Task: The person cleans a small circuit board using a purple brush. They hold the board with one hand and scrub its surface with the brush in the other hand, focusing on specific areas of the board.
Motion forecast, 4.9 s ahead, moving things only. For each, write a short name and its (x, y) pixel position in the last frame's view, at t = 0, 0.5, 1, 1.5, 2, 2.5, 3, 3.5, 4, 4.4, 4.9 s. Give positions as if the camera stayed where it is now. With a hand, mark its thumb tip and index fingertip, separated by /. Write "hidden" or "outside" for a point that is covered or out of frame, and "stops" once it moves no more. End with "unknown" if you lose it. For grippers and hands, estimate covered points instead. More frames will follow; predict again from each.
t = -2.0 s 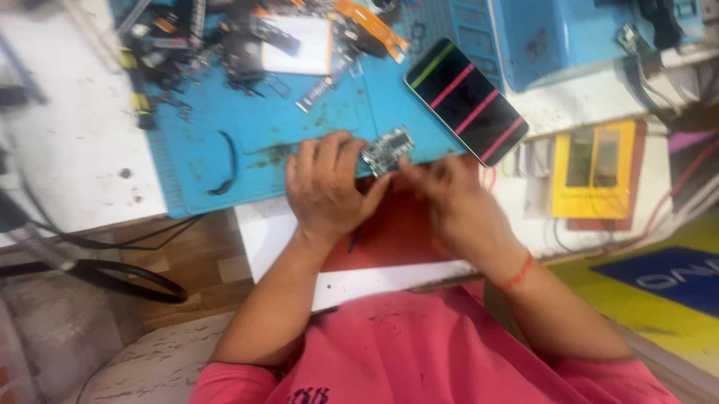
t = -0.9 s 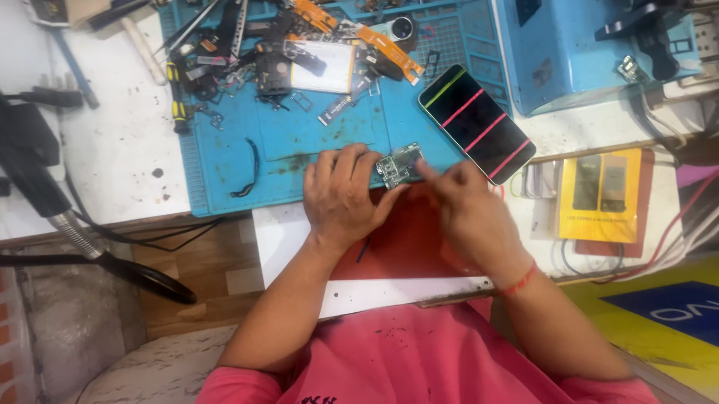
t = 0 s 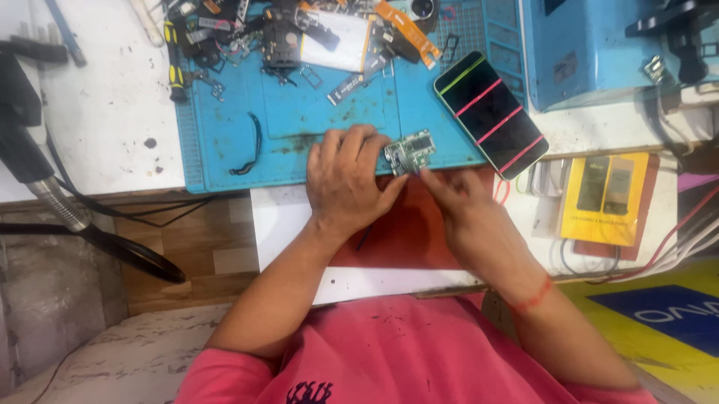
small green circuit board: (409, 153) (410, 148) (409, 154) (408, 152) (411, 154) (413, 154) (413, 154) (410, 156) (411, 155) (393, 152) (399, 156)
purple toothbrush: (420, 169) (415, 162) (431, 153) (430, 164) (430, 164) (381, 217) (400, 250) (374, 172) (384, 193) (364, 177) (383, 188)
left hand: (402, 176)/(387, 141) (408, 172)/(388, 137) (412, 173)/(387, 142) (410, 173)/(387, 139) (410, 186)/(381, 129) (374, 205)/(391, 217) (377, 281)/(391, 246) (359, 204)/(372, 174) (365, 228)/(378, 199) (348, 215)/(359, 180) (363, 223)/(379, 192)
right hand: (444, 205)/(421, 167) (430, 201)/(415, 165) (452, 190)/(436, 154) (452, 200)/(430, 162) (444, 188)/(421, 149) (424, 222)/(423, 190) (438, 229)/(423, 216) (408, 178)/(425, 141) (404, 177)/(413, 130) (407, 170)/(405, 130) (401, 169)/(402, 129)

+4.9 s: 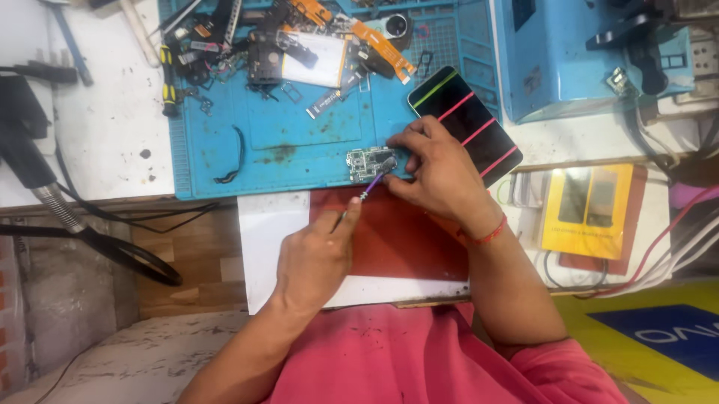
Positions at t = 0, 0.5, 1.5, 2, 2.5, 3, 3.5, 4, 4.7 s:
purple toothbrush: (363, 195) (347, 183) (330, 178) (335, 178) (351, 184) (347, 191) (332, 180) (316, 176) (356, 192)
left hand: (342, 229)/(358, 199) (327, 218)/(340, 188) (318, 210)/(326, 186) (319, 209)/(330, 182) (330, 219)/(343, 189) (326, 223)/(338, 199) (310, 213)/(324, 185) (302, 208)/(312, 180) (334, 220)/(350, 197)
right hand: (376, 176)/(378, 137) (378, 169)/(381, 134) (381, 173)/(384, 141) (382, 175)/(379, 140) (380, 171)/(377, 137) (382, 173)/(379, 138) (387, 165)/(381, 139) stops

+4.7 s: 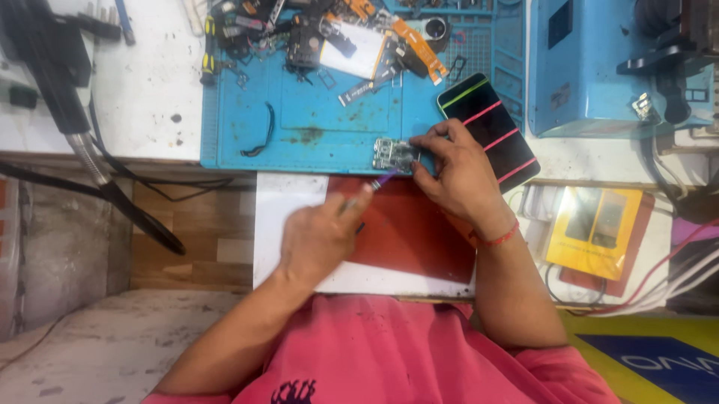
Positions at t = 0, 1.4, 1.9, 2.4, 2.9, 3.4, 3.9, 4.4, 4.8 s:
small green circuit board: (397, 155) (409, 156) (398, 162) (405, 142) (400, 147) (400, 152) (397, 155) (397, 146) (401, 153)
purple toothbrush: (375, 185) (368, 177) (356, 174) (366, 176) (459, 172) (415, 176) (425, 154) (430, 144) (428, 164)
left hand: (350, 210)/(369, 189) (339, 218)/(360, 182) (332, 213)/(348, 184) (361, 199)/(358, 183) (396, 191)/(387, 163) (396, 175)/(385, 141) (396, 174)/(385, 140) (397, 173)/(382, 128) (401, 175)/(381, 141)
right hand: (407, 161)/(406, 135) (416, 162)/(412, 136) (419, 171)/(414, 148) (412, 164)/(421, 134) (462, 197)/(468, 162) (436, 201)/(415, 153) (432, 182)/(415, 139) (434, 192)/(416, 145) (437, 194)/(427, 148)

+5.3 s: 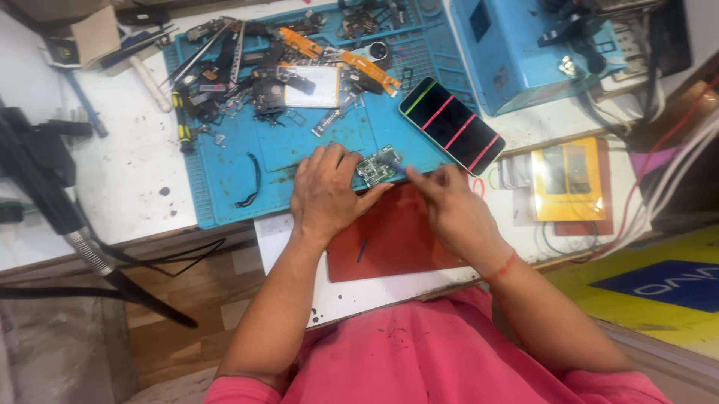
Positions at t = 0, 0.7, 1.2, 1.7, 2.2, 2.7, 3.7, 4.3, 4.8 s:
purple toothbrush: (403, 171) (404, 161) (410, 149) (388, 172) (414, 167) (407, 171) (403, 176) (406, 165) (411, 168)
right hand: (413, 193)/(395, 161) (423, 195)/(406, 164) (425, 195)/(408, 163) (424, 206)/(399, 175) (428, 195)/(404, 159) (431, 212)/(407, 178) (433, 214)/(402, 182) (423, 198)/(406, 166) (433, 207)/(410, 178)

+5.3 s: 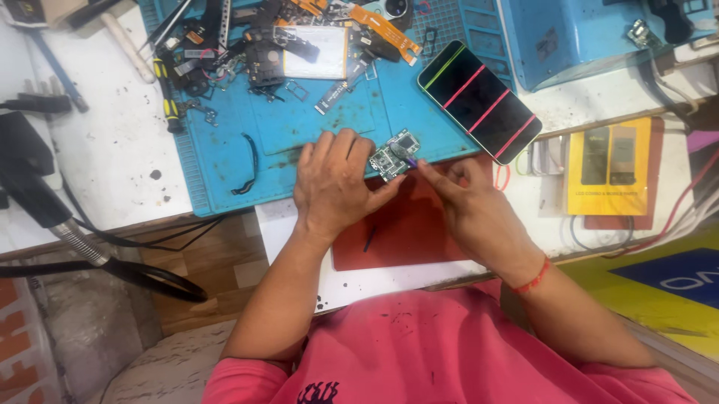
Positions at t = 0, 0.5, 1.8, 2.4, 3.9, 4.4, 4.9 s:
small green circuit board: (394, 155) (392, 151) (395, 159) (398, 157) (393, 154) (376, 145) (389, 142)
purple toothbrush: (413, 163) (407, 164) (425, 156) (411, 183) (425, 149) (431, 160) (447, 183)
left hand: (398, 178)/(367, 156) (395, 175)/(366, 152) (398, 183)/(370, 155) (398, 181)/(372, 151) (398, 179)/(370, 157) (390, 165)/(368, 151) (373, 170)/(377, 118)
right hand: (447, 190)/(424, 159) (438, 193)/(416, 162) (449, 200)/(422, 166) (453, 206)/(424, 176) (453, 194)/(424, 162) (452, 190)/(436, 161) (452, 194)/(442, 162)

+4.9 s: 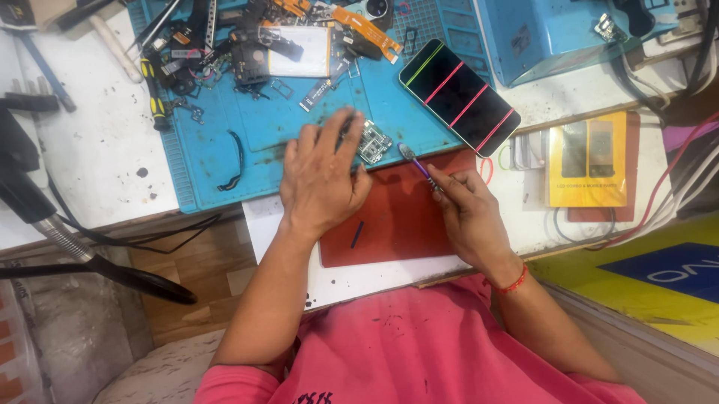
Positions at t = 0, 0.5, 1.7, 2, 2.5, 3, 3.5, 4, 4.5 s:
purple toothbrush: (430, 181) (424, 166) (400, 148) (395, 153) (387, 173) (385, 168) (392, 151) (390, 144) (397, 155)
left hand: (358, 170)/(360, 118) (374, 180)/(355, 137) (373, 173)/(355, 133) (373, 173)/(354, 138) (371, 172)/(353, 137) (374, 173)/(352, 139) (372, 175)/(351, 142) (373, 175)/(349, 143) (378, 178)/(353, 145)
right hand: (436, 192)/(425, 161) (441, 197)/(419, 157) (425, 179)/(389, 143) (419, 193)/(385, 158) (413, 196)/(387, 161) (421, 193)/(383, 153) (413, 182)/(379, 145) (404, 184)/(377, 145) (425, 193)/(389, 156)

